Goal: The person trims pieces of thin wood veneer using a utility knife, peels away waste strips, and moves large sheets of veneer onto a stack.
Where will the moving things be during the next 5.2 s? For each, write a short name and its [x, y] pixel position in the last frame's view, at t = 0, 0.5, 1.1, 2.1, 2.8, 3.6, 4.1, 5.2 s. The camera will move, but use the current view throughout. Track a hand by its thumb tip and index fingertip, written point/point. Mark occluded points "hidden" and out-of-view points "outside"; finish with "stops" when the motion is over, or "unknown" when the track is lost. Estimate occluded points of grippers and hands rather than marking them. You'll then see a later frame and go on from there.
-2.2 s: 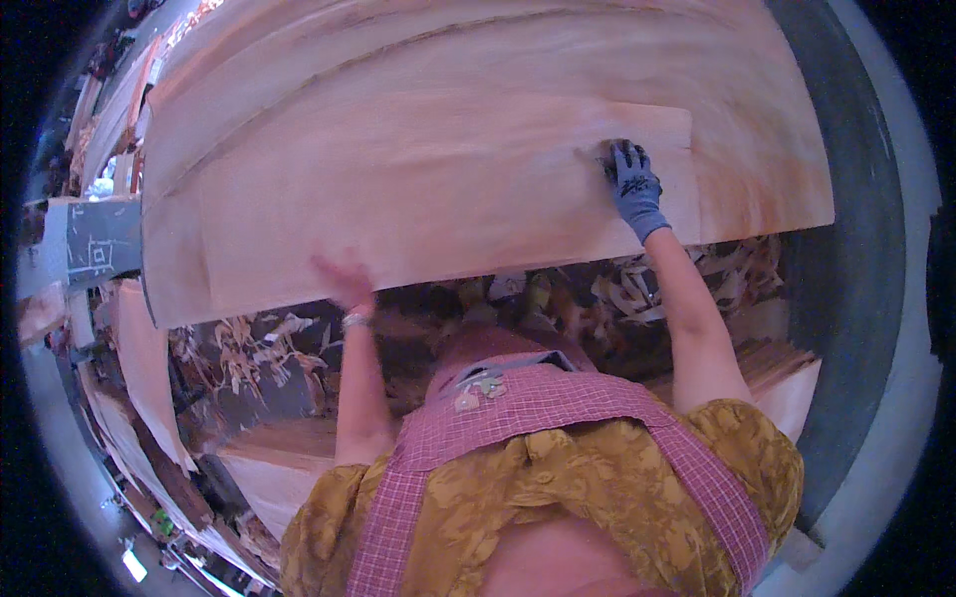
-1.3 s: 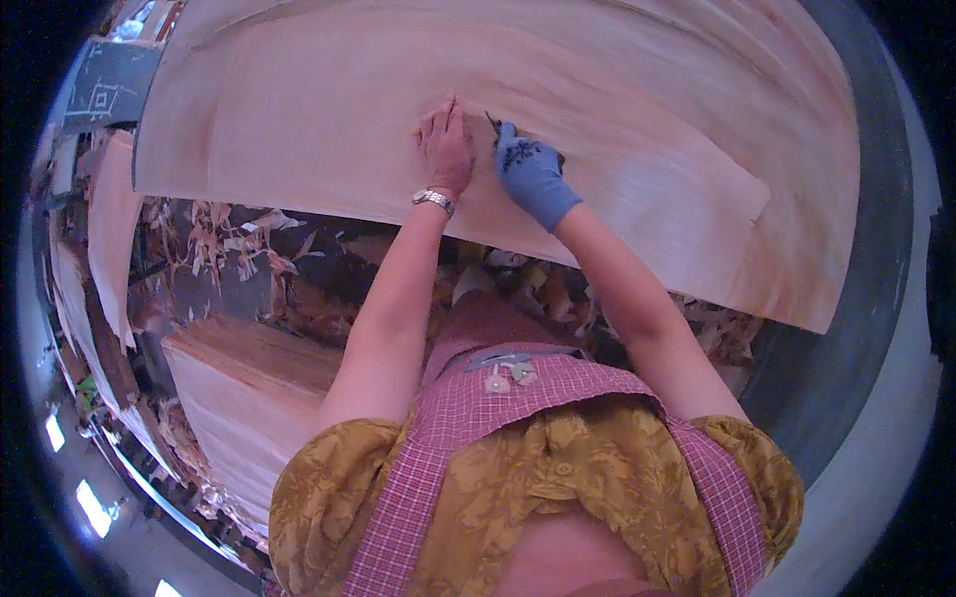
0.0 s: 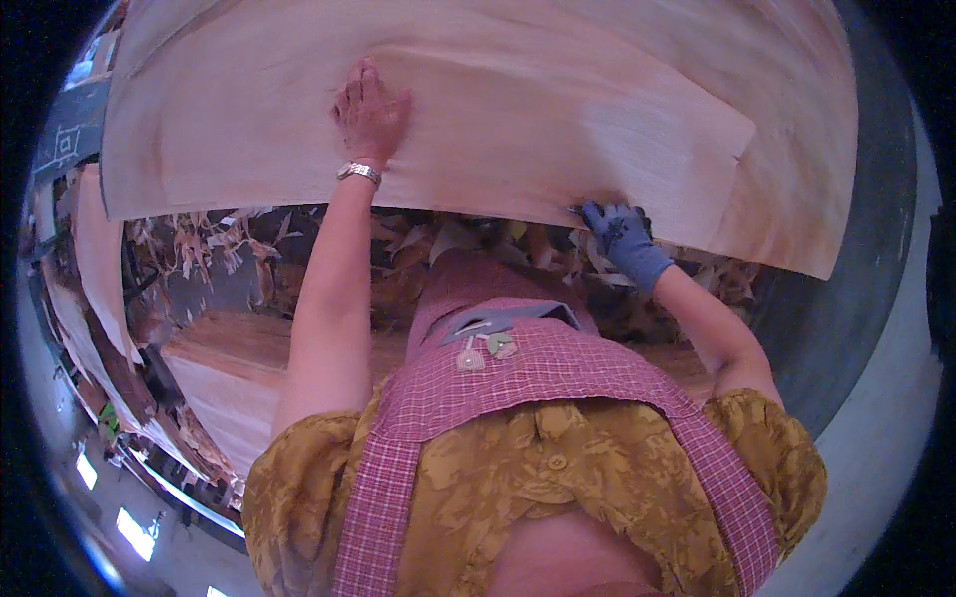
utility knife: [583, 210] [687, 214] [424, 66] [665, 110] [741, 197] [617, 134] [613, 125] [602, 125]
narrow veneer piece: [433, 131] [446, 131] [379, 127] [525, 123] [498, 123] [331, 79] [314, 128] outside
oval veneer patch: hidden hidden hidden hidden hidden [578, 144] [579, 171] [558, 122]
left hand: [406, 93]/[371, 62] [398, 95]/[365, 65] [423, 79]/[369, 34] [633, 104]/[632, 70] [659, 118]/[650, 86] [338, 8]/outside [286, 131]/[294, 83] unknown
right hand: [596, 237]/[589, 209] [707, 224]/[699, 216] [451, 63]/[444, 57] [681, 129]/[676, 107] [719, 211]/[721, 191] [613, 158]/[621, 138] [611, 155]/[619, 138] [603, 139]/[615, 125]

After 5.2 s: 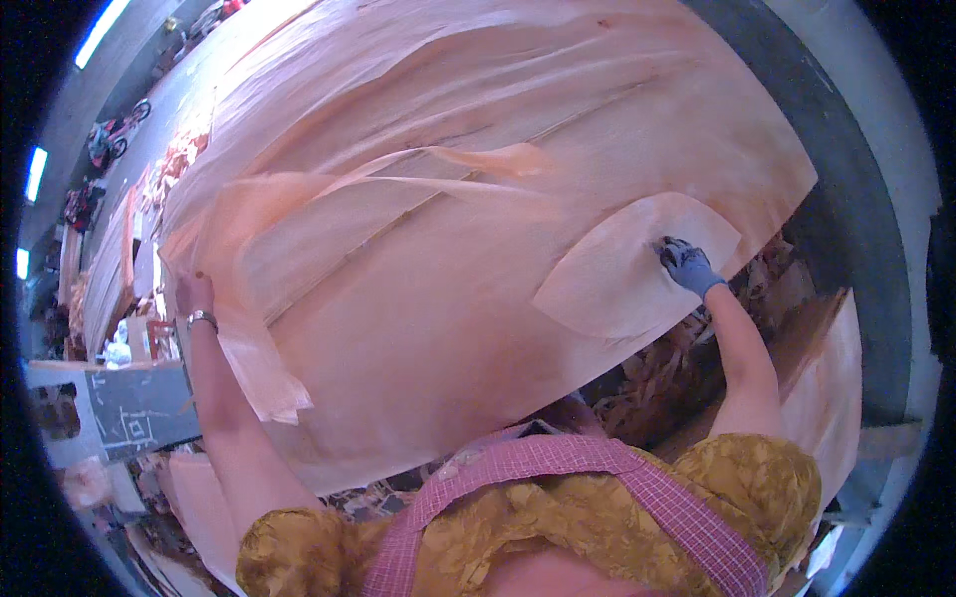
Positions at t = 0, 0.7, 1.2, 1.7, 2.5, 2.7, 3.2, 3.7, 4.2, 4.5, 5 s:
utility knife: [660, 248] [639, 190] hidden hidden [144, 459] [152, 470] [149, 478] [250, 489] [400, 474] [492, 450] [584, 362]
white tape strip: hidden hidden [64, 401] [132, 431] [120, 390] [108, 452] [112, 461] [121, 470] [241, 515] [439, 449] [552, 336]
left hand: [204, 268]/[190, 265] [170, 420]/[169, 417] [83, 417]/[90, 405] [174, 438]/[187, 431] [236, 457]/[251, 458] [195, 446]/[198, 447] [156, 429]/[162, 428] [132, 485]/[141, 477] [228, 492]/[254, 487] [435, 397]/[432, 392] [528, 274]/[519, 266]
right hand: [668, 256]/[666, 242] [643, 200]/[640, 182] [204, 375]/[215, 368] [75, 427]/[75, 413] [147, 470]/[152, 461] [156, 479]/[160, 475] [153, 487]/[159, 476] [158, 483]/[157, 479] [253, 511]/[237, 469] [456, 461]/[462, 438] [568, 369]/[561, 366]

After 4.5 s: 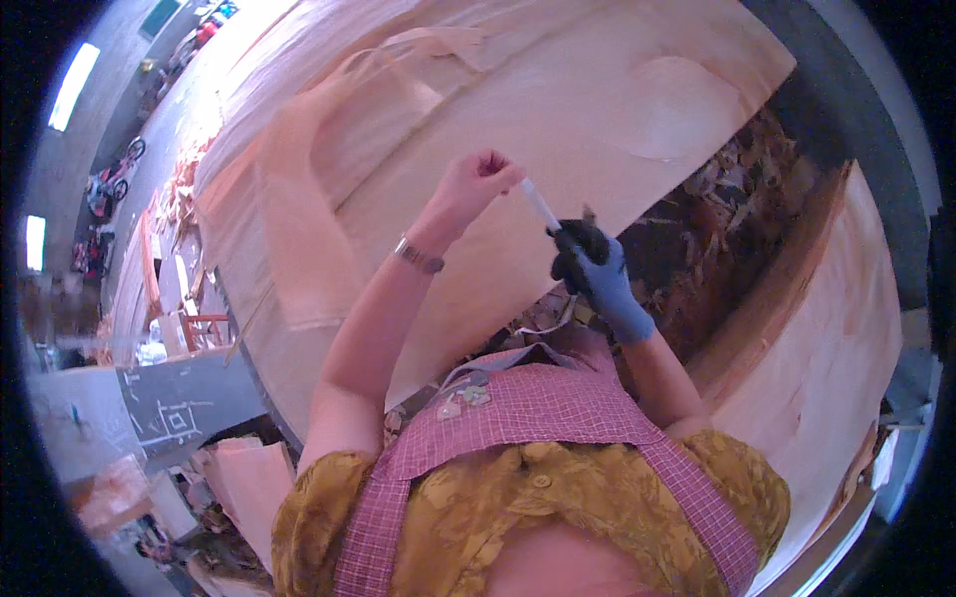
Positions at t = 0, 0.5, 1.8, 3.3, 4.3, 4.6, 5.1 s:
utility knife: [589, 221] [635, 202] [732, 183] [656, 59] [651, 73] [651, 73] [677, 52]
oval veneer patch: [665, 109] [665, 109] [663, 122] [667, 125] [666, 133] stops
white tape strip: [542, 209] [602, 172] [727, 157] [661, 62] [652, 69] [661, 77] [674, 55]
left hand: [524, 171]/[518, 179] [566, 130]/[556, 127] [694, 189]/[697, 162] [689, 106]/[662, 75] [645, 83]/[637, 70] [657, 90]/[652, 76] [655, 92]/[651, 77]
right hand: [557, 240]/[555, 225] [622, 208]/[615, 209] [733, 187]/[731, 178] [659, 65]/[657, 70] [654, 81]/[658, 84] [655, 83]/[657, 85] [680, 62]/[676, 65]

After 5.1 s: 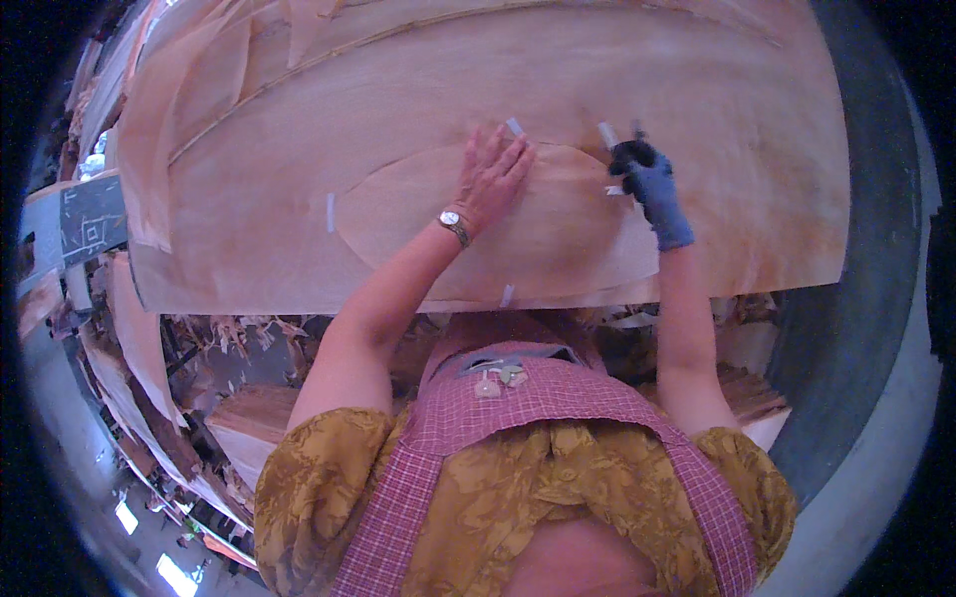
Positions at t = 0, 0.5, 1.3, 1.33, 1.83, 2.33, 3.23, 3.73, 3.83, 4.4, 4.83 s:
utility knife: [638, 136] [638, 159] [505, 139] [481, 135] [462, 124] [491, 122] [263, 329] [204, 329] [186, 318] [133, 228] [138, 221]
narrow veneer piece: [158, 82] [158, 82] [158, 82] [158, 82] [158, 82] [158, 82] [85, 177] [74, 228] [75, 228] [82, 187] [95, 165]
white tape strip: [609, 140] [631, 179] [481, 165] [456, 159] [442, 150] hidden hidden hidden hidden hidden hidden
long thin bamboo stick: [418, 24] [418, 24] [418, 24] [418, 24] [418, 24] [418, 24] [418, 24] [418, 24] [418, 24] [418, 24] [140, 187]
left hand: [522, 173]/[532, 149] [602, 215]/[614, 176] [460, 219]/[430, 175] [446, 218]/[412, 175] [437, 186]/[421, 142] [232, 208]/[188, 203] [92, 204]/[95, 194] [88, 243]/[91, 238] [89, 236]/[92, 232] [97, 192]/[97, 191] [106, 161]/[101, 162]
right hand: [624, 153]/[618, 151] [630, 178]/[642, 173] [496, 170]/[494, 170] [472, 166]/[471, 167] [446, 149]/[472, 129] [477, 133]/[487, 128] [256, 328]/[265, 326] [201, 333]/[206, 328] [183, 318]/[188, 313] [130, 232]/[138, 232] [140, 214]/[141, 215]

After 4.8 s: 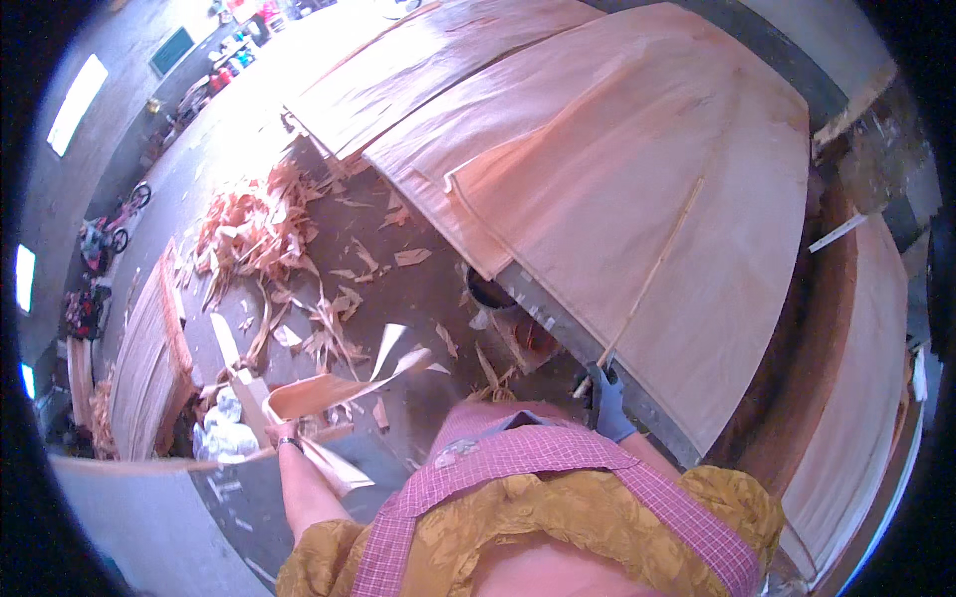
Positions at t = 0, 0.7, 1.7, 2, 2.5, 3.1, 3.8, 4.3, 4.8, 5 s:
utility knife: [586, 385] hidden hidden hidden [630, 319] [802, 508] hidden hidden [820, 558] [822, 547]
large veneer sheet: [657, 209] [601, 173] [632, 149] [625, 139] [655, 155] [799, 323] [856, 398] [853, 416] [844, 424] [845, 419]
long thin bamboo stick: [657, 261] [393, 197] [515, 328] [528, 314] hidden hidden hidden hidden hidden hidden
left hand: [295, 410]/[271, 422] [448, 148]/[435, 129] [470, 48]/[478, 47] [434, 98]/[433, 98] [456, 124]/[447, 127] [742, 309]/[731, 308] [831, 415]/[822, 421] [789, 493]/[785, 498] [771, 506]/[768, 509] [785, 489]/[779, 493]
right hand: [597, 363]/[592, 370] [433, 323]/[448, 320] [467, 400]/[477, 401] [491, 372]/[520, 374] [615, 305]/[615, 304] [802, 500]/[794, 506] [851, 539]/[847, 544] [851, 542]/[847, 547] [820, 555]/[817, 556] [822, 543]/[818, 547]

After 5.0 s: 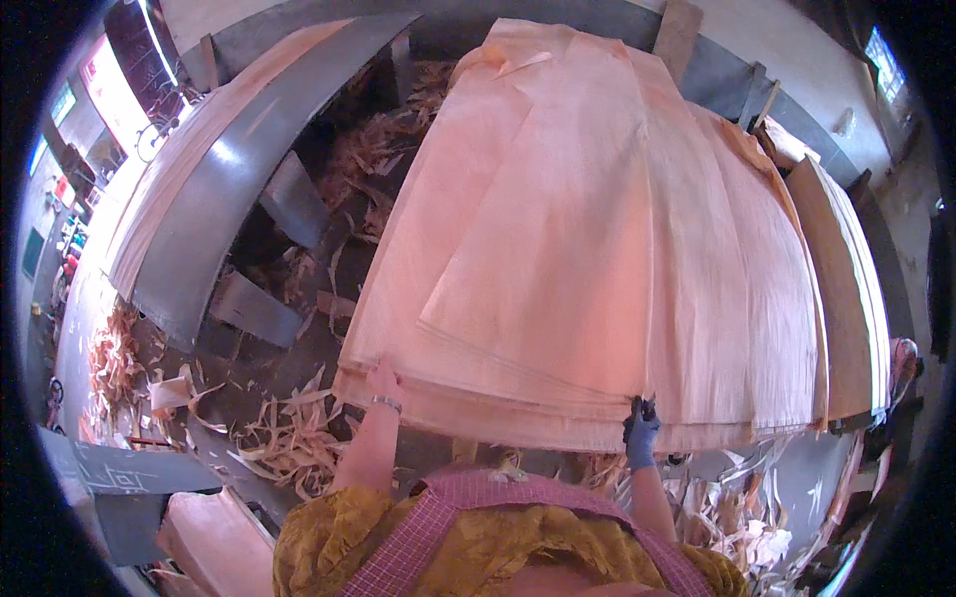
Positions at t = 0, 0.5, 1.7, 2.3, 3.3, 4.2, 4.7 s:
utility knife: [650, 406] [640, 402] [618, 419] hidden [590, 432] [587, 435] [644, 447]
large veneer sheet: [538, 224] [530, 222] [522, 299] [532, 279] [587, 250] [594, 247] [627, 257]
left hand: [385, 352]/[385, 361] [372, 351]/[376, 362] [357, 356]/[348, 362] [411, 385]/[403, 378] [493, 409]/[494, 388] [490, 411]/[492, 388] [498, 409]/[499, 382]
right hand: [638, 401]/[637, 409] [628, 398]/[628, 408] [610, 413]/[613, 414] [597, 451]/[602, 451] [581, 425]/[575, 439] [579, 430]/[575, 437] [635, 445]/[626, 449]

